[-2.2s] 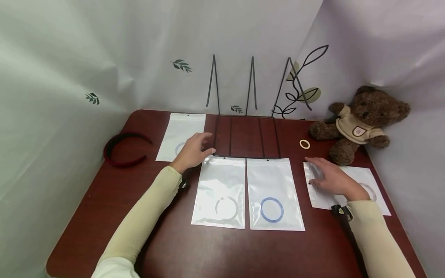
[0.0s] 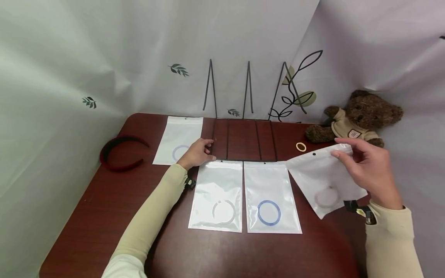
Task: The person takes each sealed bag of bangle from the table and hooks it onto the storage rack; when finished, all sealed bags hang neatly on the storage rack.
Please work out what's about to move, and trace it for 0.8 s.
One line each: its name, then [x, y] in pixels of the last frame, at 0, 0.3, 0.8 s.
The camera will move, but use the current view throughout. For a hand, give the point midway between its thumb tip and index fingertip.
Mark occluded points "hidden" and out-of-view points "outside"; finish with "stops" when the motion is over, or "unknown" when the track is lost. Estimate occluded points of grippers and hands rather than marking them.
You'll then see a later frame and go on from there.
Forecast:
white sealed bag with gray-brown bangle: [326, 178] [320, 175] [311, 151]
right hand: [336, 148] [336, 141] [338, 124]

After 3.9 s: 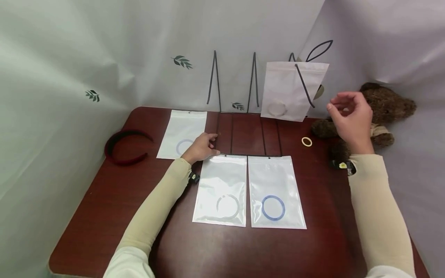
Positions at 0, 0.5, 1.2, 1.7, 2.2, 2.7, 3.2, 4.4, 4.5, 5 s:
white sealed bag with blue bangle: [274, 191] [274, 191] [274, 192] [274, 194] [275, 186] [277, 175] [277, 155] [264, 133] [262, 132] [256, 123]
right hand: [333, 98] [303, 132] [282, 163] [285, 165] [289, 156] [294, 142] [300, 129] [280, 111] [279, 108] [272, 98]

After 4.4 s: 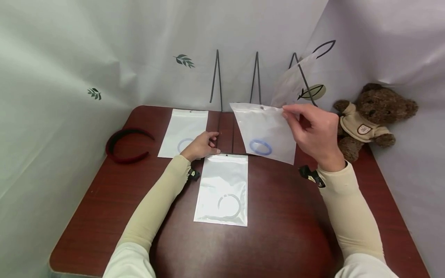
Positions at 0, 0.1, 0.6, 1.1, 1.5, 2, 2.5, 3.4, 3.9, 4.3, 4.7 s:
white sealed bag with blue bangle: [266, 133] [265, 131] [259, 123] [256, 107] [253, 98] [254, 96] [258, 99] stops
right hand: [283, 110] [282, 108] [275, 98] [274, 84] [275, 75] [276, 73] [281, 95] [276, 144] [278, 150] stops

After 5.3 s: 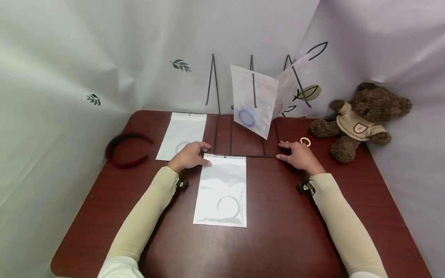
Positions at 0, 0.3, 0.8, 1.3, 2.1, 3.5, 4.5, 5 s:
white sealed bag with white bangle: [222, 190] [222, 190] [224, 185] [220, 172] [214, 143] [210, 111] [211, 91] [214, 92]
left hand: [207, 156] [206, 161] [208, 155] [200, 141] [188, 118] [185, 83] [186, 64] [184, 68]

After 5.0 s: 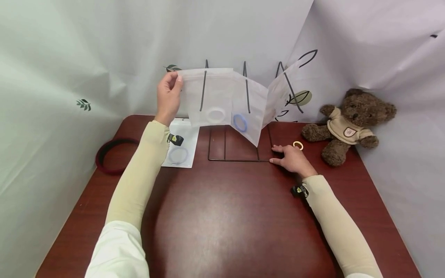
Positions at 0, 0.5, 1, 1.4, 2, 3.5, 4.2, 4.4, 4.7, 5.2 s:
white sealed bag with lavender bangle: [180, 144] [180, 144] [180, 144] [180, 142] [182, 148] [191, 165] [213, 168] [219, 163] [232, 157] [245, 149]
left hand: [178, 74] [167, 86] [165, 111] [166, 121] [169, 125] [165, 128] [187, 132] [194, 129] [205, 125] [219, 118]

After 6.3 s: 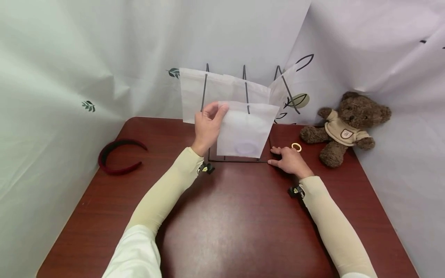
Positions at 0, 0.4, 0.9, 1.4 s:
white sealed bag with lavender bangle: [244, 130] [245, 118] [246, 108] [245, 109]
left hand: [225, 105] [225, 96] [225, 87] [223, 88]

